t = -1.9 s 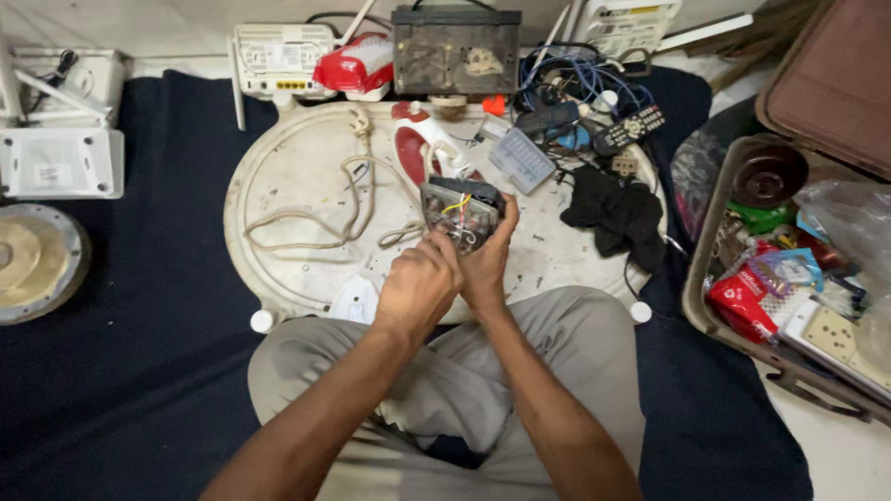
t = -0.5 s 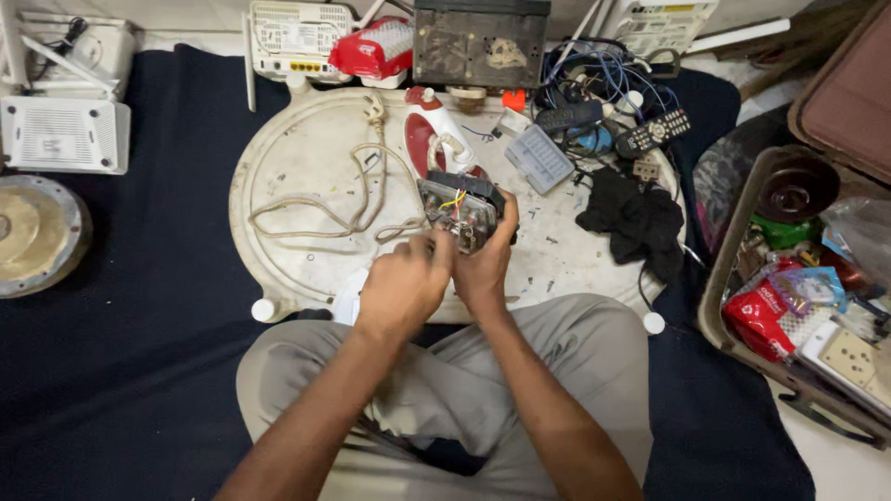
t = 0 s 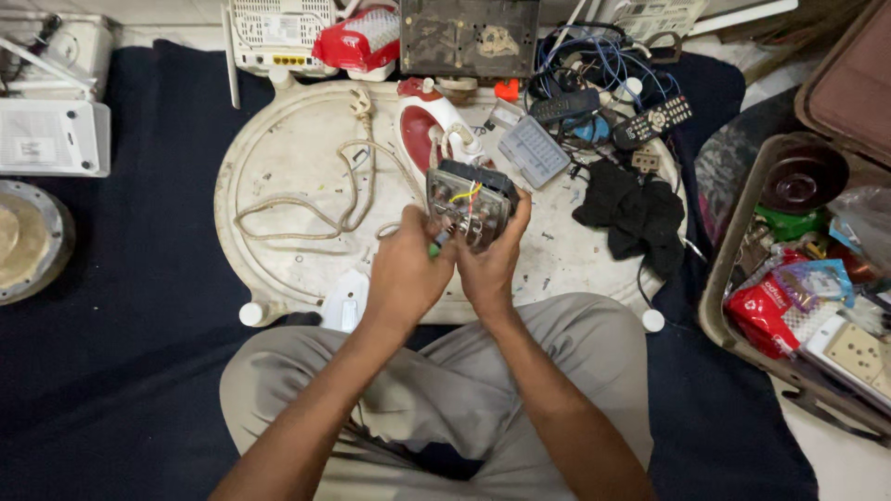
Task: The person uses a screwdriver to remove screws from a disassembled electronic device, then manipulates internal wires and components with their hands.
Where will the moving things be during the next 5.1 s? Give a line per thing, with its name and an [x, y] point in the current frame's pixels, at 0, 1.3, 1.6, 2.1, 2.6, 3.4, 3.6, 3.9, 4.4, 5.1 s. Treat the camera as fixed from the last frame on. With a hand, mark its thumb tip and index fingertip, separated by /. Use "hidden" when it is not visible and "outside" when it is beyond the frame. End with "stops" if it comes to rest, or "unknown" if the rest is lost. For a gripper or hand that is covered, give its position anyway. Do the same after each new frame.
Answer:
green-handled screwdriver: [437, 244] [428, 221] hidden hidden hidden hidden hidden hidden hidden hidden
left hand: [450, 232]/[429, 221] [443, 226]/[411, 209] [437, 219]/[407, 224] [421, 215]/[417, 196] [441, 226]/[416, 227] [423, 226]/[419, 220] [420, 225]/[420, 204] [444, 227]/[418, 226] [421, 224]/[420, 213] [438, 223]/[427, 224]

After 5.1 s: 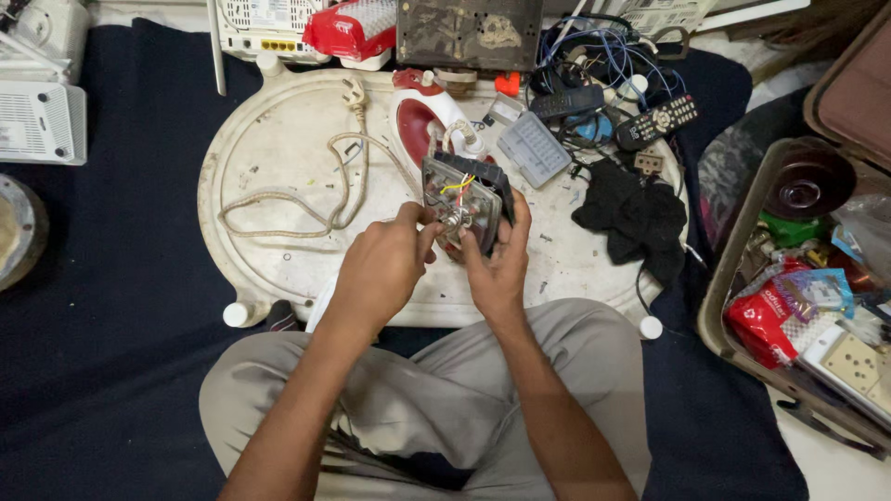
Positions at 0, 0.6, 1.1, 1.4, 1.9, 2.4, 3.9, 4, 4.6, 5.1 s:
black plastic iron cover: [490, 177] [491, 176] [490, 176] [490, 176] [491, 173] [493, 173] [485, 178] [484, 176] [494, 174] [533, 195]
green-handled screwdriver: hidden hidden [417, 226] [419, 226] [399, 249] hidden [412, 261] [408, 259] [420, 262] [389, 250]
left hand: [436, 230]/[425, 230] [433, 228]/[429, 236] [446, 220]/[428, 206] [447, 213]/[436, 206] [426, 220]/[418, 204] [407, 267]/[408, 268] [440, 257]/[428, 230] [435, 252]/[424, 227] [443, 262]/[439, 244] [411, 241]/[411, 232]
right hand: [466, 234]/[511, 188] [465, 233]/[510, 186] [464, 234]/[510, 188] [463, 234]/[511, 189] [465, 232]/[512, 186] [463, 230]/[513, 184] [471, 233]/[510, 186] [471, 234]/[507, 185] [460, 243]/[513, 184] [477, 235]/[534, 189]

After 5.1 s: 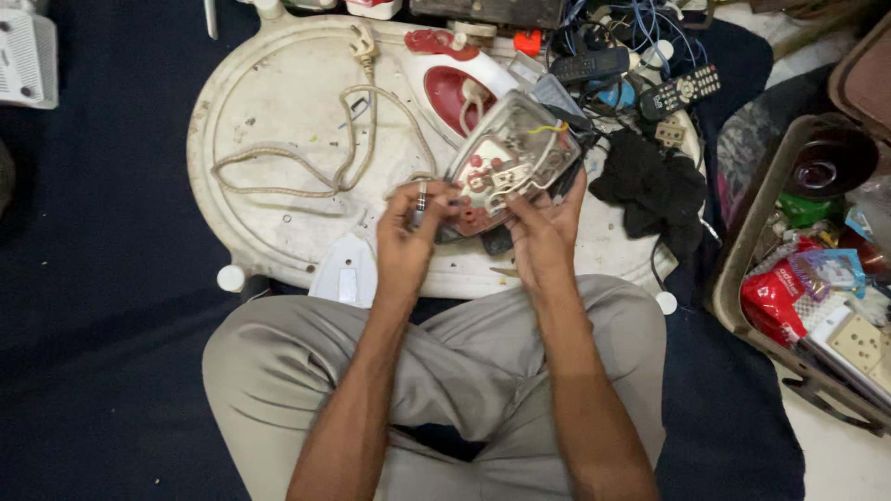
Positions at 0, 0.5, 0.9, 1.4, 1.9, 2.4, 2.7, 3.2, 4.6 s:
metal iron soleplate with wires: [505, 164] [493, 162] [496, 162] [480, 183] [462, 208] [454, 204] [459, 209] [465, 205] [453, 202]
black plastic iron cover: [568, 160] [560, 168] [562, 162] [566, 170] [565, 202] [555, 209] stops
green-handled screwdriver: [418, 213] [413, 237] [414, 270] [391, 222] [368, 226] [378, 222] [386, 225] [428, 225] [424, 242]
left hand: [442, 204]/[442, 194] [435, 216]/[431, 201] [424, 210]/[437, 215] [407, 220]/[410, 216] [389, 216]/[389, 220] [408, 215]/[387, 206] [406, 219]/[393, 215] [446, 227]/[434, 208] [432, 242]/[424, 233]
right hand: [510, 201]/[571, 154] [506, 194]/[590, 163] [509, 184]/[586, 138] [517, 196]/[545, 173] [522, 200]/[527, 201] [503, 214]/[510, 215] [518, 210]/[516, 210] [520, 209]/[519, 210] [492, 232]/[495, 229]

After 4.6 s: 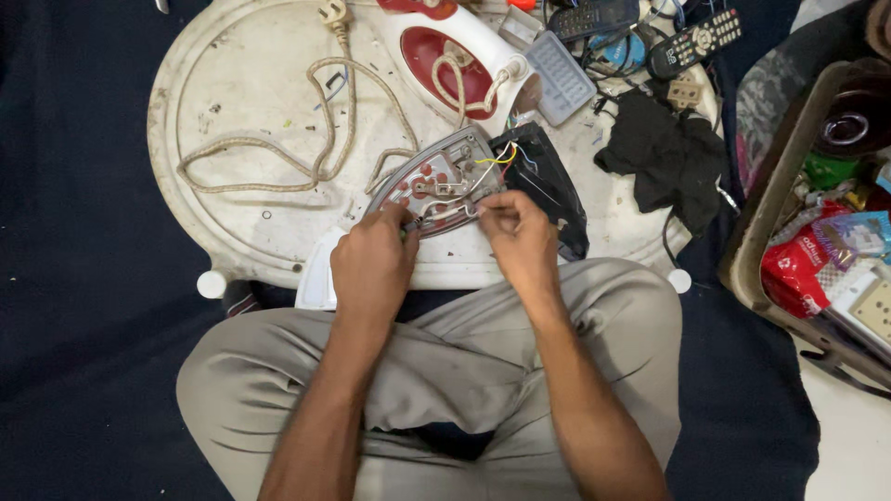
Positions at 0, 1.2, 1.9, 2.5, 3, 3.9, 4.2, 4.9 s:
green-handled screwdriver: [406, 230] [418, 222] [428, 210] hidden hidden [461, 243] hidden hidden
left hand: [415, 230]/[406, 219] [418, 229]/[408, 225] [417, 232]/[415, 230] [427, 233]/[426, 235] [443, 224]/[444, 218] [430, 246]/[424, 242] [446, 249]/[438, 247] [446, 241]/[437, 224]
right hand: [483, 212]/[487, 207] [444, 217]/[448, 206] [448, 208]/[456, 180] [462, 228]/[454, 198] [441, 244]/[453, 196] [435, 243]/[445, 225] [439, 243]/[446, 221] [434, 243]/[443, 215]

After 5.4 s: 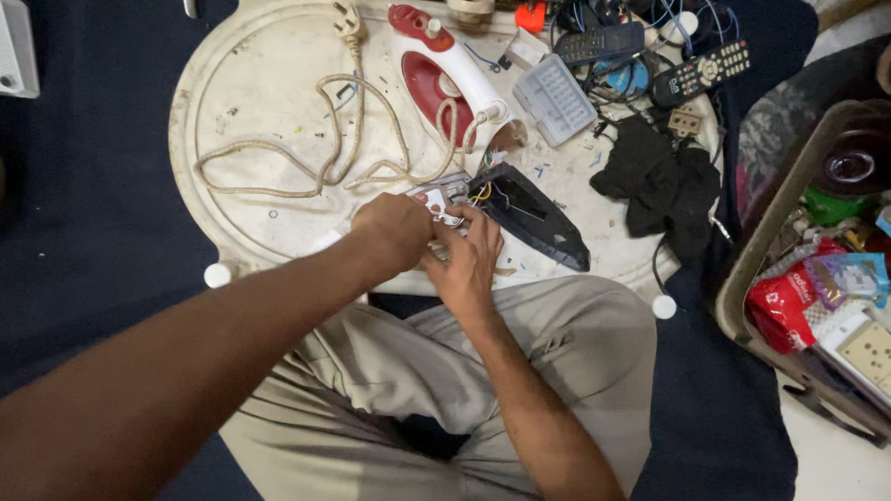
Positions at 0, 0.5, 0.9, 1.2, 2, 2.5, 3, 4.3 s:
metal iron soleplate with wires: [434, 205] [426, 201] [417, 205] [417, 204] [418, 212] [425, 211] [432, 212] [415, 218]
left hand: [412, 249]/[412, 240] [427, 260]/[433, 253] [431, 270]/[440, 266] [436, 265]/[435, 255] [438, 264]/[439, 252] [441, 261]/[436, 250] [440, 250]/[433, 236] [422, 238]/[421, 214]
right hand: [417, 252]/[431, 226] [420, 259]/[435, 227] [419, 254]/[436, 225] [424, 255]/[437, 225] [429, 247]/[447, 218] [422, 258]/[451, 219] [419, 253]/[444, 220] [390, 252]/[434, 205]

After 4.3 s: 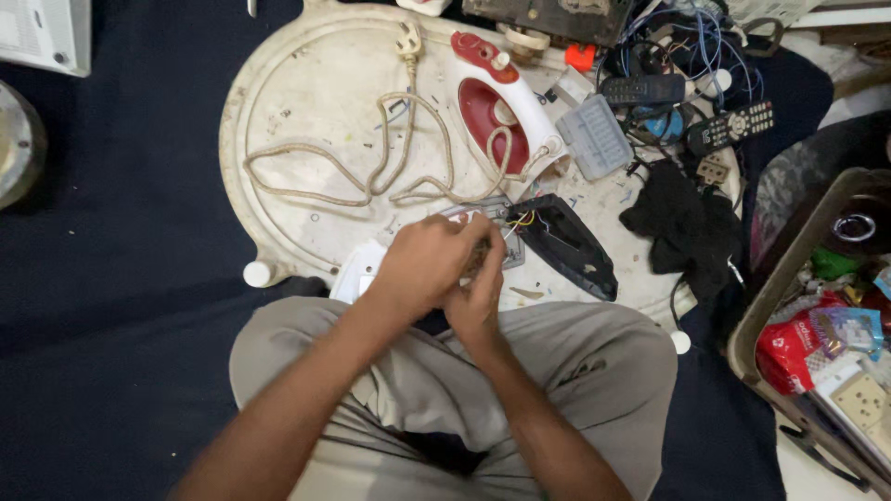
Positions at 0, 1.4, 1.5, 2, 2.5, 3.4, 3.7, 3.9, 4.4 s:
metal iron soleplate with wires: [466, 234] [462, 234] [461, 233] [452, 237] [458, 218] [470, 226] stops
green-handled screwdriver: [473, 262] [495, 243] [495, 243] hidden hidden hidden hidden hidden hidden
left hand: [475, 255]/[475, 231] [437, 261]/[436, 218] [438, 257]/[435, 218] [437, 257]/[433, 222] [440, 244]/[439, 220] [442, 242]/[440, 223] [438, 256]/[440, 223] [444, 252]/[442, 219] [444, 244]/[444, 221]
right hand: [439, 265]/[485, 223] [472, 238]/[473, 222] [472, 241]/[480, 217] [477, 247]/[486, 237] [464, 240]/[470, 238] [459, 268]/[466, 268] [472, 261]/[484, 274] [470, 247]/[472, 261] [472, 250]/[479, 250]

